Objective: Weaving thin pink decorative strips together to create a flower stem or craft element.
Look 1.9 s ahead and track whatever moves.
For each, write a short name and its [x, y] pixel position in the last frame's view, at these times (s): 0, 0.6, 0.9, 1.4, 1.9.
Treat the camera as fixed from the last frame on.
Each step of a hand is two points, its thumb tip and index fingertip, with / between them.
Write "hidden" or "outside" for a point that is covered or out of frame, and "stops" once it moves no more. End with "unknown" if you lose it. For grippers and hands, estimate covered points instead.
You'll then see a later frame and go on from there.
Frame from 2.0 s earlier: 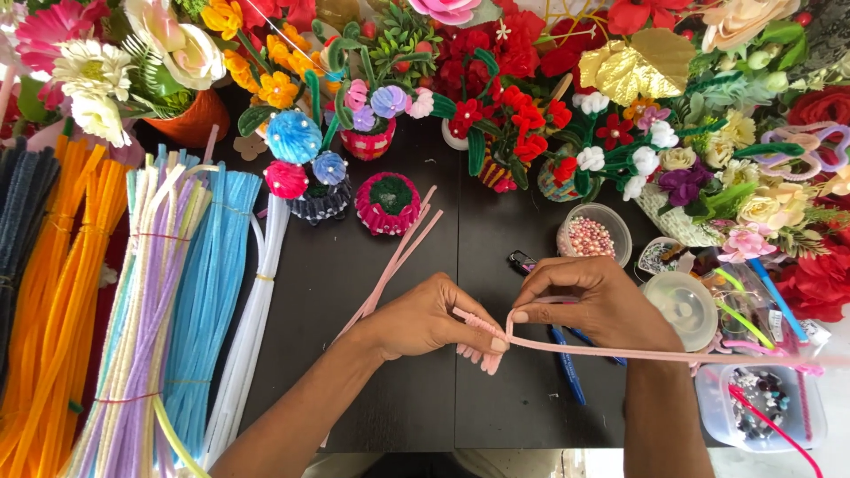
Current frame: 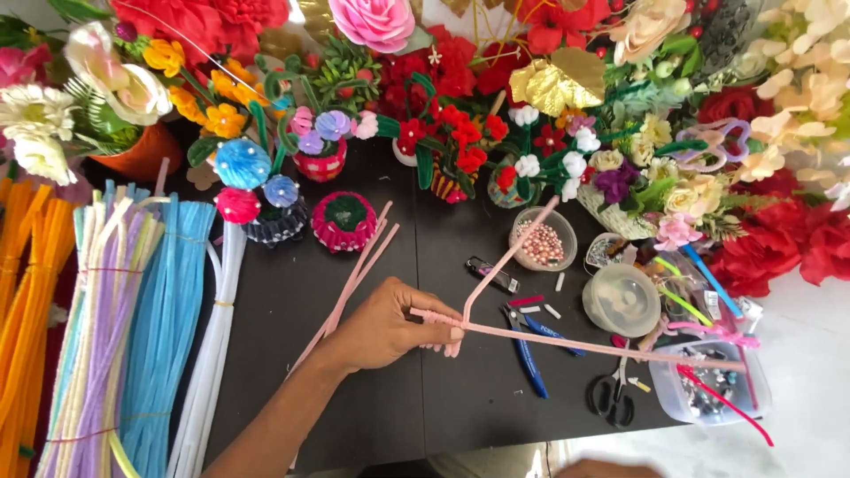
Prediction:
woven pink pipe cleaner piece: [457, 327] [449, 319] [449, 315] [444, 299] [448, 292]
left hand: [468, 341]/[474, 331] [456, 331]/[464, 324] [460, 322]/[465, 317] [452, 292]/[458, 306] [450, 289]/[461, 293]

